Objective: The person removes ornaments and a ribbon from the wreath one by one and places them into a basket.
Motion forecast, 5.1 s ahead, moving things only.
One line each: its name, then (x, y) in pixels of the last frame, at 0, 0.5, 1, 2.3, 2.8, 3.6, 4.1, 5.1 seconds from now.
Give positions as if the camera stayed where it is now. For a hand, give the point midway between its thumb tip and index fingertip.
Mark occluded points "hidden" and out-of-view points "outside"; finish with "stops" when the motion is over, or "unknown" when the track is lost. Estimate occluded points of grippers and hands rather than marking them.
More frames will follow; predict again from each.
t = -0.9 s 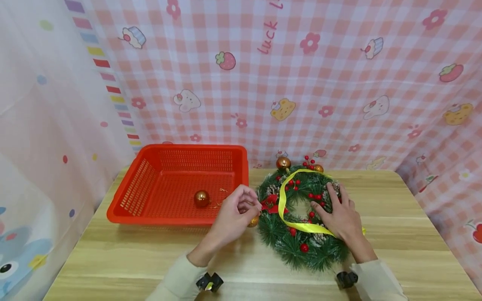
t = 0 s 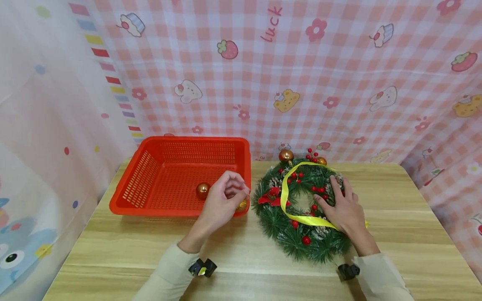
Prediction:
small gold ball ornament: (241, 204) (230, 201) (223, 198) hidden hidden hidden hidden hidden
large shiny gold ball ornament: (285, 156) (285, 156) (285, 156) (278, 161) (278, 161) (277, 161) (270, 168) (267, 175)
textured gold ball ornament: (321, 161) (321, 161) (321, 161) (313, 161) (313, 161) (312, 160) (305, 159) (299, 157)
left hand: (245, 187) (234, 183) (226, 181) (251, 183) stops
right hand: (319, 183) (319, 183) (319, 183) (317, 182) (330, 188) (318, 193) (318, 191) (336, 198)

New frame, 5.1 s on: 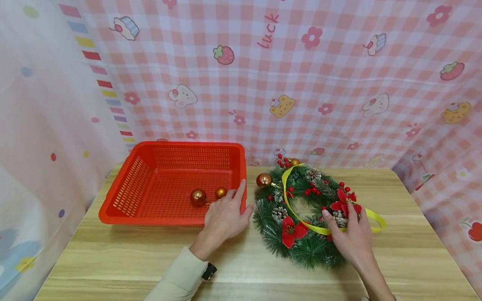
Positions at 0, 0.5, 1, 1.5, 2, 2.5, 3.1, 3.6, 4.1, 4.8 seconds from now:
large shiny gold ball ornament: (264, 181) (264, 181) (259, 186) (256, 196) (256, 195) (258, 200) (264, 208) (268, 215) (271, 214) (280, 205)
textured gold ball ornament: (294, 162) (294, 162) (286, 161) (256, 172) (258, 170) (256, 172) (255, 179) (253, 185) stops
left hand: (248, 190) (248, 189) (248, 190) (248, 189) (248, 189) (248, 189) (247, 189) (264, 194) (279, 208) (287, 198)
right hand: (332, 203) (327, 196) (324, 190) (321, 185) stops

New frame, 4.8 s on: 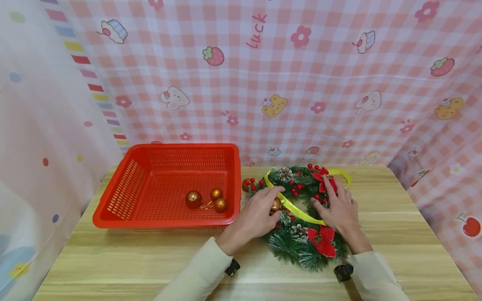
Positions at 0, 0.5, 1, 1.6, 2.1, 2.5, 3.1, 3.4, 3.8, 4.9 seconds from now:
large shiny gold ball ornament: (274, 205) (279, 198) (279, 195) (282, 193) (278, 190) (269, 188) (248, 181) (232, 180) (209, 185) (195, 192)
left hand: (281, 198) (284, 193) (284, 191) (286, 188) (283, 184) (275, 180) (253, 174) (238, 172) (217, 177) (200, 182)

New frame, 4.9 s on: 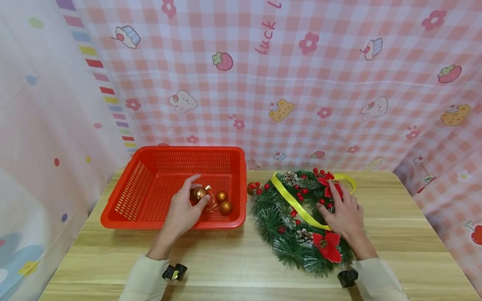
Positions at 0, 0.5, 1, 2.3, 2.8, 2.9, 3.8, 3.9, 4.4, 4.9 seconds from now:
large shiny gold ball ornament: (201, 194) (202, 195) (217, 216) stops
textured gold ball ornament: (252, 188) (252, 188) (252, 188) (251, 195) (251, 195) (251, 195) (251, 219) (251, 223) stops
left hand: (206, 185) (208, 186) (217, 185) (247, 187) stops

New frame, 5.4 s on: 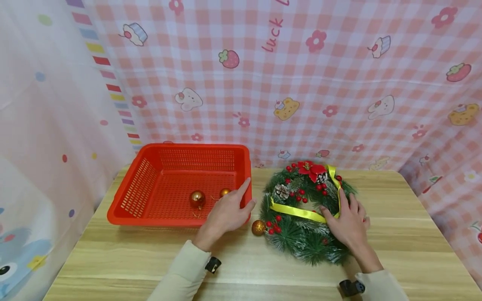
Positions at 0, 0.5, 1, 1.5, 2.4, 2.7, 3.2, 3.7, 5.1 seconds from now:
textured gold ball ornament: (258, 227) (264, 238) (267, 241) (267, 241) (267, 240) (267, 241) (267, 246) (271, 252) (271, 251)
left hand: (251, 186) (251, 186) (251, 186) (262, 200) (274, 230) (272, 233) (273, 237) (276, 243) (279, 238)

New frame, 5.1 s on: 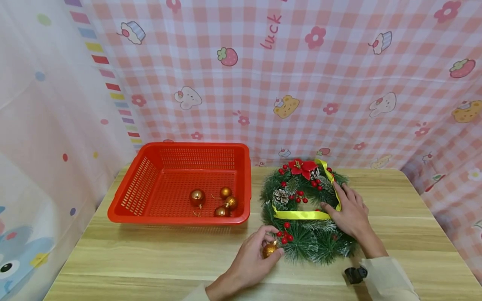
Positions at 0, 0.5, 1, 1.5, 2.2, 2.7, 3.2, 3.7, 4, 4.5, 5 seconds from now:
textured gold ball ornament: (270, 250) (265, 246) (263, 244) (268, 245) (274, 249) (278, 252) (272, 245) (277, 253) (277, 257) (269, 248) (249, 223)
left hand: (279, 237) (274, 231) (269, 229) (276, 228) (285, 235) (288, 238) (283, 234) (287, 245) (286, 250) (282, 241) (263, 215)

